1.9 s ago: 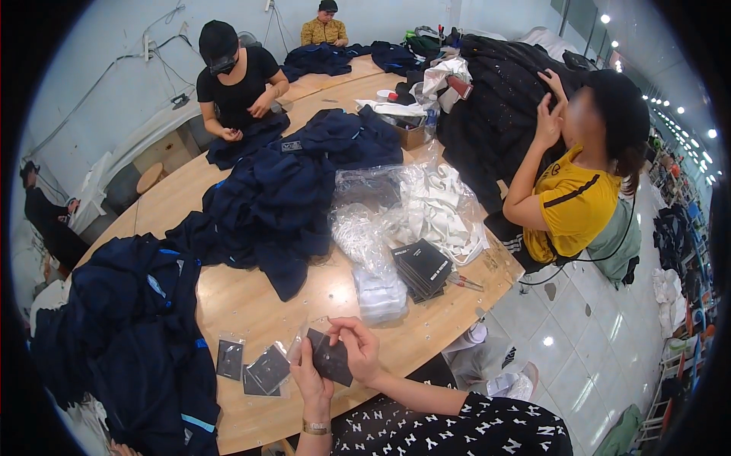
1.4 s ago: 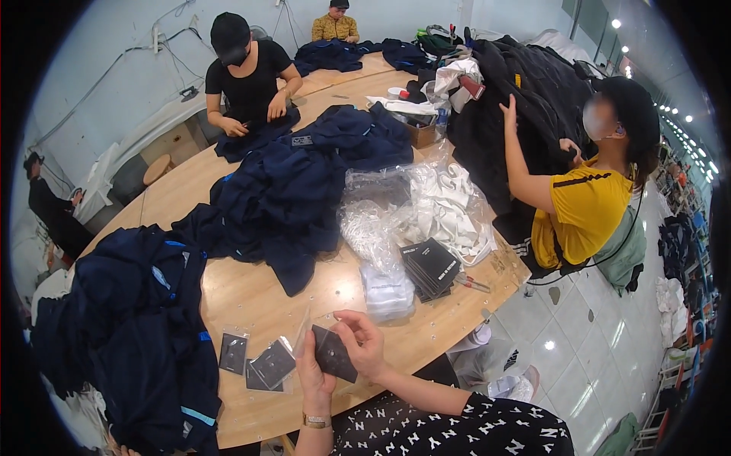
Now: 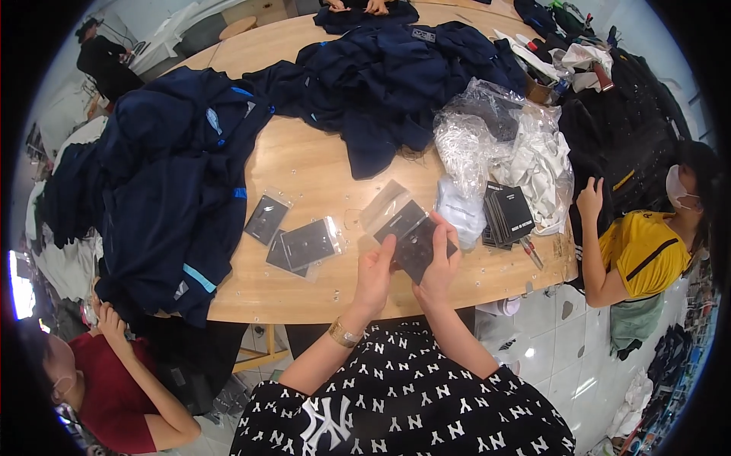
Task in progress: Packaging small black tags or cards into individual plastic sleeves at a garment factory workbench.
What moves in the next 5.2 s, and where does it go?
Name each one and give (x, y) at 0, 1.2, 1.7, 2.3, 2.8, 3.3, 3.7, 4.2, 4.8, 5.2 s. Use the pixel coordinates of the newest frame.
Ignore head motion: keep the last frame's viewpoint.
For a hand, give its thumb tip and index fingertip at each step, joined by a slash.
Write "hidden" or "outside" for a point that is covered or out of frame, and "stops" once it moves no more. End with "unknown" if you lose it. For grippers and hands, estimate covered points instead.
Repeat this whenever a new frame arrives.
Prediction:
black card tag: (418, 241) (383, 245) (375, 240) (363, 226) (364, 216) (366, 222) (362, 226) (363, 224) (358, 227) (354, 228)
clear plastic sleeve: (392, 213) (356, 217) (355, 222) (356, 221) (358, 211) (356, 218) (352, 224) (355, 221) (354, 226) (354, 228)
left hand: (387, 238)/(409, 244) (372, 228)/(373, 219) (359, 219)/(370, 217) (364, 222)/(374, 221) (375, 223)/(385, 227) (373, 225)/(369, 217) (372, 230)/(371, 223) (372, 224)/(371, 217) (374, 230)/(374, 223) (374, 235)/(374, 227)
right hand: (443, 227)/(430, 216) (407, 220)/(396, 220) (409, 226)/(394, 213) (380, 249)/(384, 216) (391, 236)/(392, 231) (399, 233)/(397, 227) (395, 234)/(395, 228) (400, 238)/(393, 231) (393, 242)/(388, 236) (389, 247)/(389, 243)

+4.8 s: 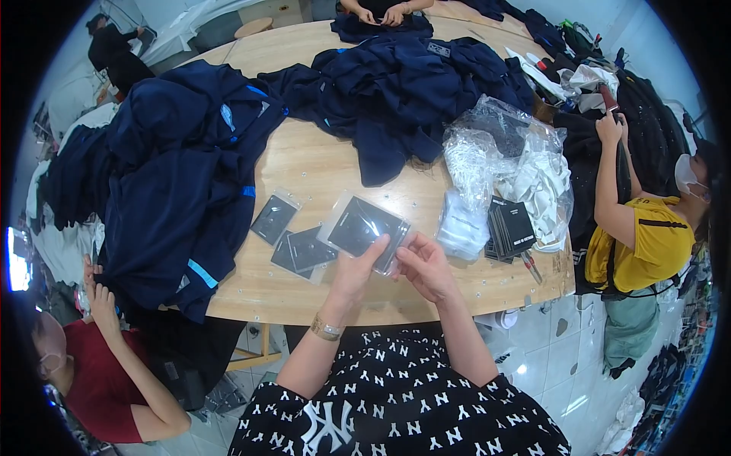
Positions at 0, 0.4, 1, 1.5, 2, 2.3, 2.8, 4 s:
black card tag: (367, 234) (363, 234) (359, 224) (360, 235) (360, 233) (298, 234) (305, 248) (305, 248)
clear plastic sleeve: (363, 233) (363, 234) (363, 227) (365, 237) (366, 236) (304, 237) (311, 247) (311, 247)
clear plastic sleeve: hidden hidden hidden hidden hidden hidden (462, 225) (392, 243)
left hand: (382, 237)/(382, 231) (383, 243)/(382, 235) (385, 239)/(383, 232) (394, 259)/(391, 248) (385, 269)/(386, 271) (315, 249)/(321, 259) (322, 253)/(353, 267) (399, 255)/(397, 261)
right hand: (401, 250)/(396, 244) (396, 255)/(396, 251) (411, 227)/(403, 236) (397, 244)/(397, 254) (389, 245)/(389, 261) (456, 225)/(461, 228) (460, 257)/(462, 242) (410, 267)/(407, 259)

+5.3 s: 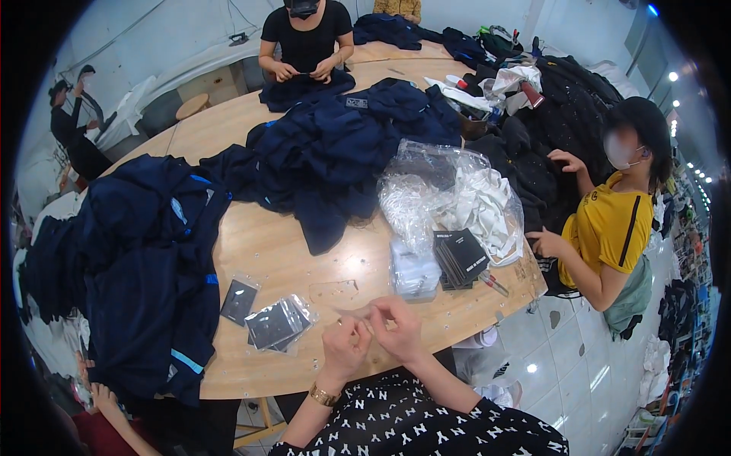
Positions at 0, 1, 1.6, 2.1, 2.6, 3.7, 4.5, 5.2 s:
clear plastic sleeve: (356, 315) (349, 307) (291, 309) (316, 307) (332, 307) (299, 297) (295, 283) (293, 279)
black card tag: (466, 252) (466, 252) (468, 252) (418, 263) (350, 316) (351, 317) (338, 329) (340, 325)
left hand: (363, 325)/(358, 330) (350, 310)/(358, 306) (288, 309)/(287, 306) (299, 307)/(311, 292) (314, 312)/(328, 298) (307, 300)/(313, 290) (315, 292)/(321, 285) (326, 287)/(323, 282)
right hand: (374, 311)/(374, 305) (369, 308)/(360, 303) (472, 264)/(488, 258) (433, 281)/(433, 272) (361, 301)/(367, 279) (368, 320)/(369, 295) (356, 334)/(347, 302) (357, 329)/(349, 299)

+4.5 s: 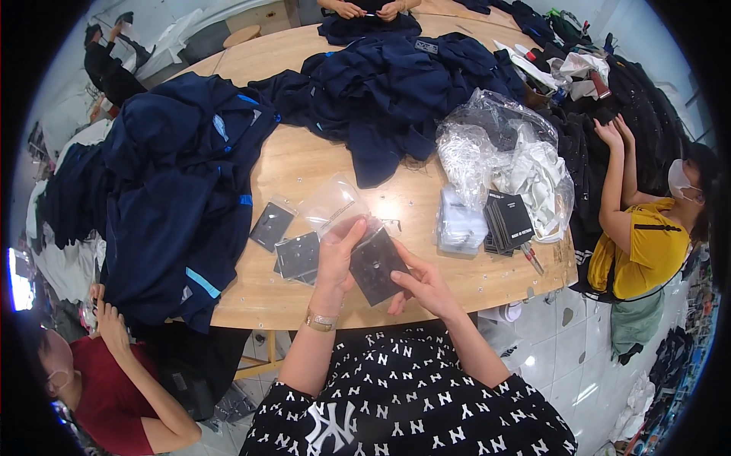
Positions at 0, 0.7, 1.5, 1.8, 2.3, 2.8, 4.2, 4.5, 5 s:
clear plastic sleeve: (339, 212) (339, 208) (360, 207) (374, 204) (389, 188) (387, 184) (355, 201) (361, 182) (359, 186)
black card tag: (378, 267) (382, 263) (399, 256) (409, 254) (421, 246) (427, 238) (409, 255) (403, 231) (400, 232)
left hand: (362, 223)/(368, 218) (374, 220)/(371, 215) (394, 226)/(395, 221) (396, 222)/(404, 221) (405, 216)/(409, 221) (406, 212)/(414, 216) (385, 224)/(389, 217) (353, 209)/(378, 204) (356, 223)/(390, 225)
right hand: (396, 276)/(392, 241) (398, 271)/(394, 237) (404, 257)/(405, 230) (423, 241)/(424, 217) (437, 223)/(435, 197) (477, 201)/(456, 183) (406, 247)/(400, 225) (410, 225)/(403, 208) (426, 217)/(416, 197)

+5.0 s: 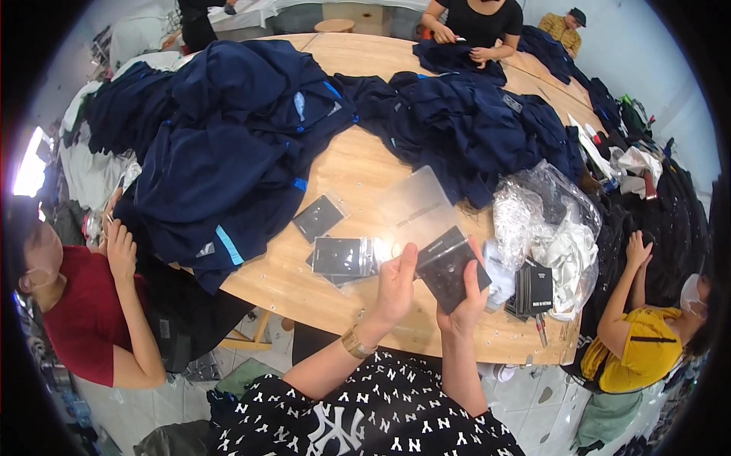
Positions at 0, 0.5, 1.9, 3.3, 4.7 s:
clear plastic sleeve: (423, 213) (451, 201) (441, 233) (414, 227) (438, 221)
black card tag: (452, 269) (465, 264) (451, 262) (413, 231) (432, 226)
left hand: (410, 246)/(437, 258) (428, 260)/(428, 264) (455, 262)/(454, 247) (426, 241)/(423, 234) (446, 268)/(427, 260)
right hand: (473, 262)/(468, 242) (488, 258)/(493, 232) (488, 255)/(474, 239) (437, 258)/(443, 239) (466, 243)/(463, 244)

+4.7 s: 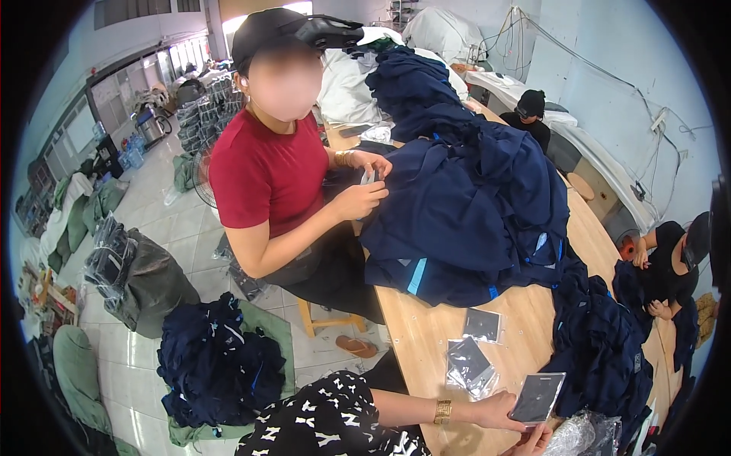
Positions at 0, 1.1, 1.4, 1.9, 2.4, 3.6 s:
clear plastic sleeve: (538, 398) (556, 408) (540, 408) (524, 404) (474, 344) (474, 344)
black card tag: (537, 398) (555, 406) (541, 407) (525, 404) (475, 340) (475, 340)
clear plastic sleeve: hidden hidden hidden hidden (530, 453) outside
left hand: (523, 428)/(514, 414) (530, 430)/(523, 426) (528, 437)/(518, 434) (517, 431)/(520, 428) (480, 357)/(478, 383) (506, 409)/(506, 418)
right hand: (539, 425)/(537, 424) (540, 436)/(534, 429) (536, 436)/(540, 432) (533, 435)/(522, 437) (534, 455)/(526, 453) outside

